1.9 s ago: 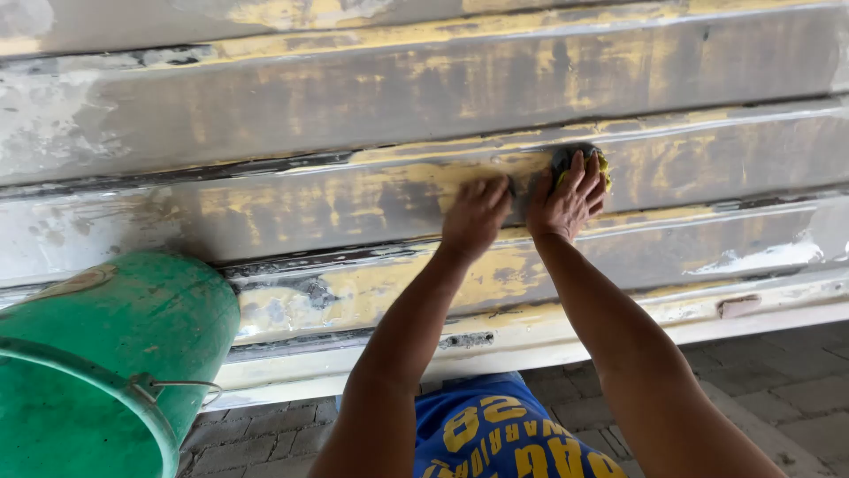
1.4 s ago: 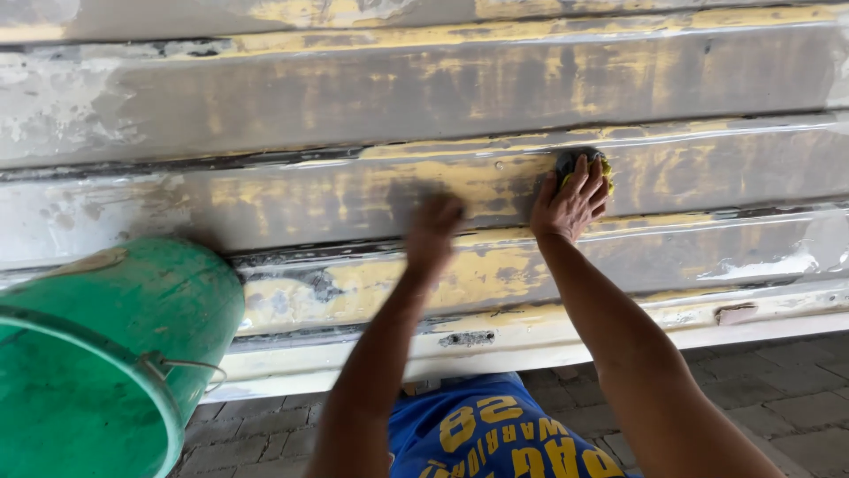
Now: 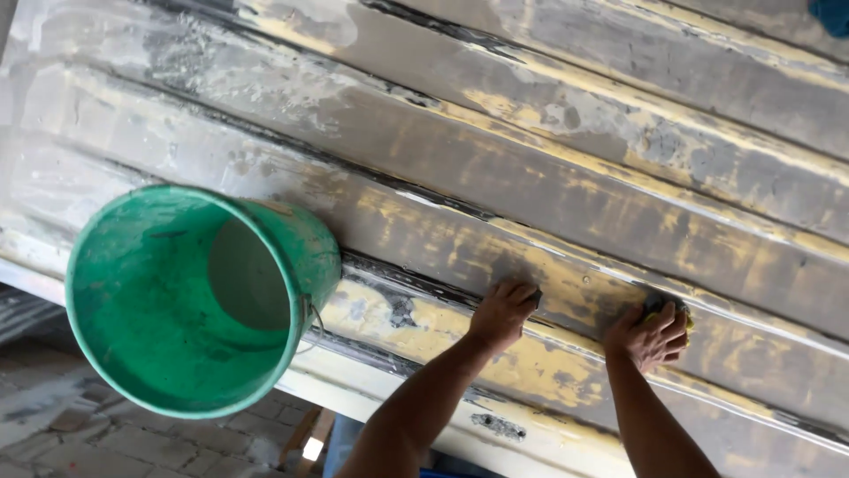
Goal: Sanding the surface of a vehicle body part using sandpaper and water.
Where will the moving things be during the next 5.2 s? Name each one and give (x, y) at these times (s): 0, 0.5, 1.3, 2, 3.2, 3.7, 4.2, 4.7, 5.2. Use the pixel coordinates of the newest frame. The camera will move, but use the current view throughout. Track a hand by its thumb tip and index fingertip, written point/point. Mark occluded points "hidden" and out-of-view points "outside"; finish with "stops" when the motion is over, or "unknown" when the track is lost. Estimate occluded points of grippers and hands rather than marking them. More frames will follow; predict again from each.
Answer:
small dark folded sandpaper: (531, 295) (450, 265) (429, 261) (515, 291) (461, 245) (460, 284) (417, 247) (504, 287) (455, 263)
yellow and grey rag: (666, 312) (666, 312) (504, 256) (604, 294) (489, 259) (491, 262) (486, 256) (642, 314) (604, 288)
left hand: (522, 313)/(533, 303) (448, 284)/(459, 274) (426, 280)/(431, 268) (496, 305)/(512, 296) (455, 241)/(465, 230) (471, 284)/(467, 271) (418, 262)/(419, 248) (497, 301)/(511, 294) (448, 278)/(461, 270)
right hand: (638, 304)/(671, 306) (639, 303)/(673, 306) (489, 278)/(494, 249) (590, 298)/(610, 290) (496, 256)/(497, 239) (502, 259)/(495, 248) (457, 280)/(476, 247) (597, 307)/(636, 302) (560, 285)/(593, 274)

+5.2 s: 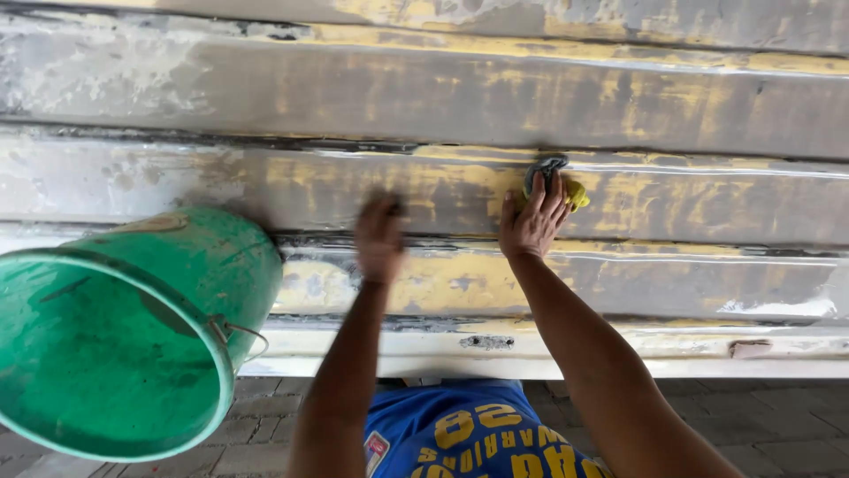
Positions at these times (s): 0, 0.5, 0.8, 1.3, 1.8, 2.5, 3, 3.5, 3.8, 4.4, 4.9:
small dark folded sandpaper: (393, 207) (401, 168) (460, 162) (459, 156) (453, 157) (389, 160) (369, 154) (453, 156) (417, 153) (408, 150) (379, 152)
left hand: (392, 224)/(401, 212) (399, 188)/(407, 169) (461, 185)/(471, 167) (455, 174)/(462, 167) (446, 173)/(456, 165) (396, 176)/(405, 169) (373, 169)/(379, 160) (442, 171)/(457, 160) (415, 175)/(421, 164) (407, 164)/(411, 156) (384, 170)/(387, 165)

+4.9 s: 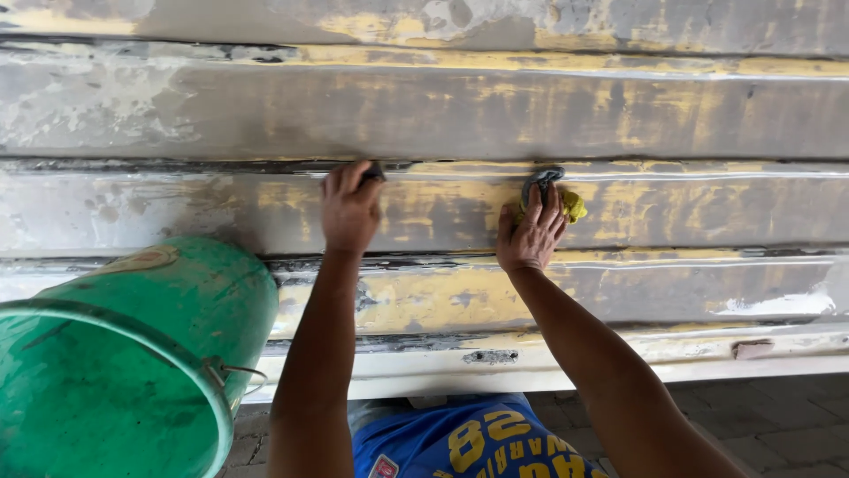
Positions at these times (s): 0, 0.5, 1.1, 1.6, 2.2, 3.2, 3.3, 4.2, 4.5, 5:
small dark folded sandpaper: (371, 171) (433, 171) (395, 167) (324, 204) (386, 143) (363, 96) (429, 125) (347, 123) (339, 118) (398, 98)
yellow and grey rag: (550, 193) (551, 190) (552, 190) (350, 134) (451, 148) stops
left hand: (377, 189)/(381, 184) (436, 187)/(442, 175) (391, 187)/(397, 169) (336, 229)/(329, 208) (393, 168)/(395, 154) (370, 118)/(371, 95) (416, 147)/(425, 124) (359, 145)/(357, 126) (349, 142)/(345, 122) (402, 118)/(399, 101)
right hand: (507, 209)/(537, 184) (507, 209)/(539, 184) (517, 207)/(540, 183) (363, 178)/(344, 153) (445, 187)/(452, 154) (439, 192)/(451, 154) (440, 194)/(452, 157) stops

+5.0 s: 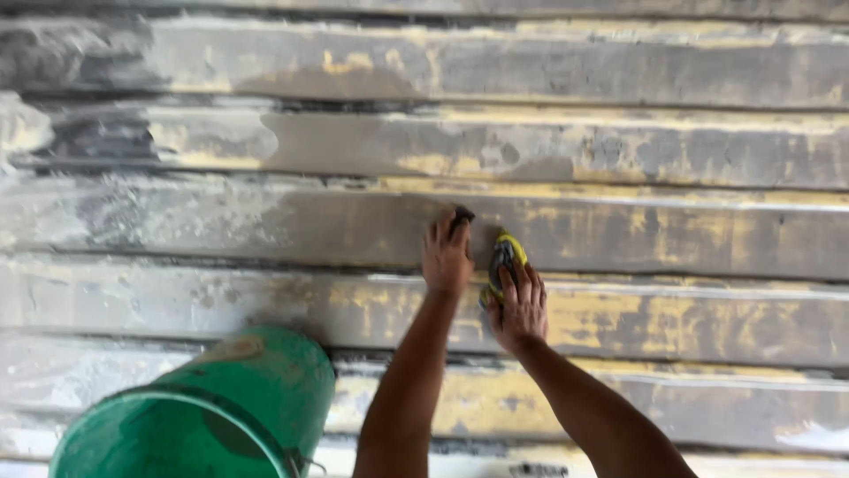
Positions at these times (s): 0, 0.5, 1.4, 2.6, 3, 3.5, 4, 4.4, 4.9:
small dark folded sandpaper: (460, 216) (457, 210) (382, 198) (431, 199) (482, 209) (446, 261) (442, 270) (407, 307) (363, 321)
yellow and grey rag: (505, 260) (506, 262) (505, 261) (505, 259) (506, 259) (505, 261) (506, 259) (505, 261) (411, 225)
left hand: (463, 232)/(461, 219) (465, 232)/(465, 214) (394, 212)/(389, 199) (433, 218)/(438, 202) (468, 224)/(475, 212) (440, 279)/(441, 263) (439, 286)/(439, 272) (406, 322)/(402, 307) (374, 339)/(365, 327)
right hand: (492, 302)/(505, 268) (491, 301)/(505, 268) (492, 299)/(503, 268) (493, 297)/(506, 266) (493, 298)/(506, 267) (492, 301)/(504, 268) (493, 300)/(504, 268) (491, 295)/(502, 266) (396, 263)/(397, 230)

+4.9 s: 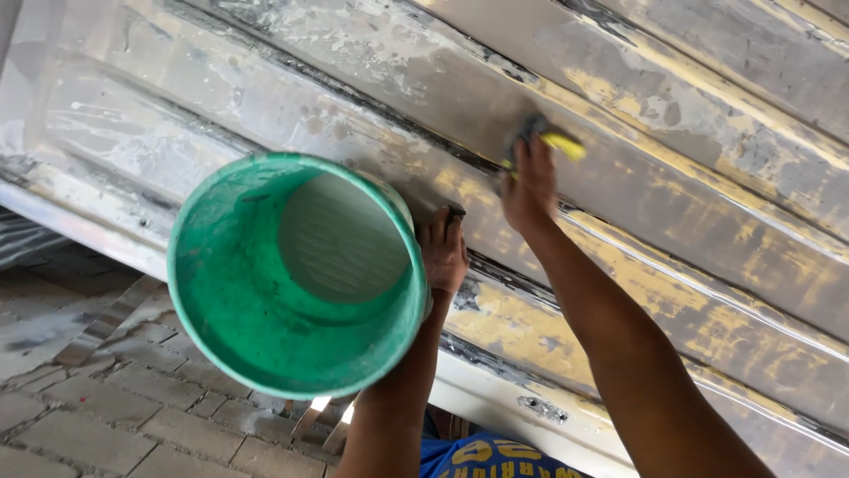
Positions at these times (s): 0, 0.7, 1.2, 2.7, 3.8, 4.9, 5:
small dark folded sandpaper: (455, 214) (453, 214) (452, 209) (454, 215) (471, 177) (508, 162) (553, 196)
yellow and grey rag: (539, 142) (540, 149) (418, 27) (433, 148) (574, 250) stops
left hand: (458, 235)/(455, 220) (457, 232)/(454, 216) (455, 229)/(452, 212) (457, 231)/(455, 219) (481, 193)/(482, 180) (512, 176)/(510, 161) (541, 202)/(542, 186)
right hand: (503, 174)/(521, 141) (529, 196)/(538, 163) (366, 71)/(383, 16) (452, 196)/(441, 161) (556, 288)/(569, 260) stops

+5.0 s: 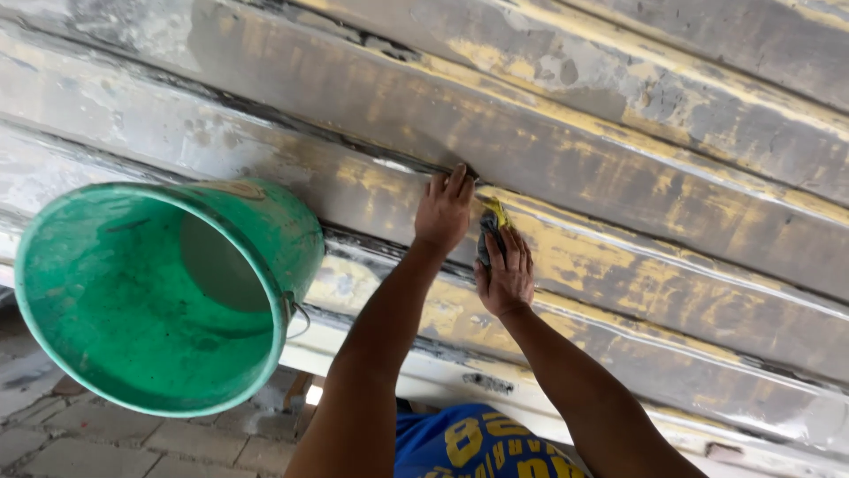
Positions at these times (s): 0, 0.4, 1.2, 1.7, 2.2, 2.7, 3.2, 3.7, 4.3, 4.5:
small dark folded sandpaper: (467, 174) (440, 163) (401, 148) (394, 147) (379, 144) (368, 145) (432, 210) (430, 209) (413, 292) (201, 345)
yellow and grey rag: (492, 227) (491, 226) (492, 229) (490, 231) (491, 229) (492, 228) (605, 156) (412, 113) (494, 235) (358, 258)
left hand: (455, 182)/(454, 165) (442, 187)/(439, 161) (410, 167)/(403, 161) (406, 163)/(399, 150) (392, 163)/(387, 145) (385, 165)/(380, 142) (432, 231)/(431, 209) (431, 234)/(431, 210) (414, 315)/(408, 289) (216, 344)/(181, 322)
right hand: (479, 264)/(488, 234) (478, 266)/(488, 235) (480, 263)/(490, 233) (480, 265)/(490, 236) (479, 265)/(489, 235) (481, 265)/(491, 236) (557, 160)/(604, 152) (422, 159)/(412, 124) (505, 230)/(503, 220) (377, 256)/(381, 249)

